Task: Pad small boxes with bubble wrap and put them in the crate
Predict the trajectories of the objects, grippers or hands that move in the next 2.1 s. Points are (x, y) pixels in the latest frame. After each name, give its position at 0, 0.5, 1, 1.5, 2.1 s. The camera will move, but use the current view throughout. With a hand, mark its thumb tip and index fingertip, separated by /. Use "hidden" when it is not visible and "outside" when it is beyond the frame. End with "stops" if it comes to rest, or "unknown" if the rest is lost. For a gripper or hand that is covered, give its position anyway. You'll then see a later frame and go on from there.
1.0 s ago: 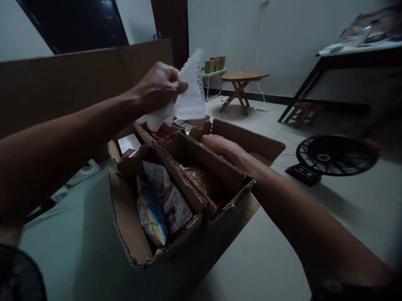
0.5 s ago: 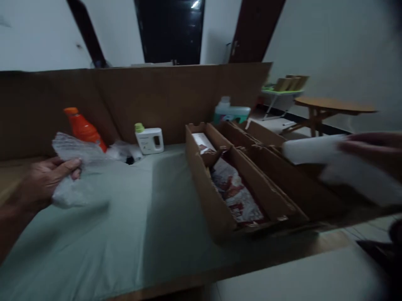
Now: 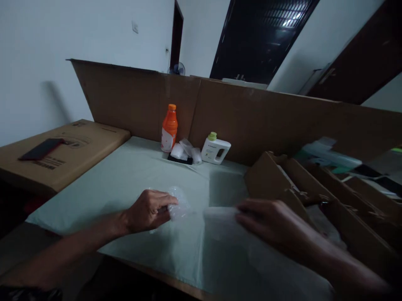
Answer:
small bubble wrap piece: (178, 203) (175, 159) (162, 161) stops
left hand: (173, 208)/(178, 207) (177, 165)/(181, 150) (160, 180)/(164, 170) (161, 171)/(163, 167) (169, 166)/(166, 159)

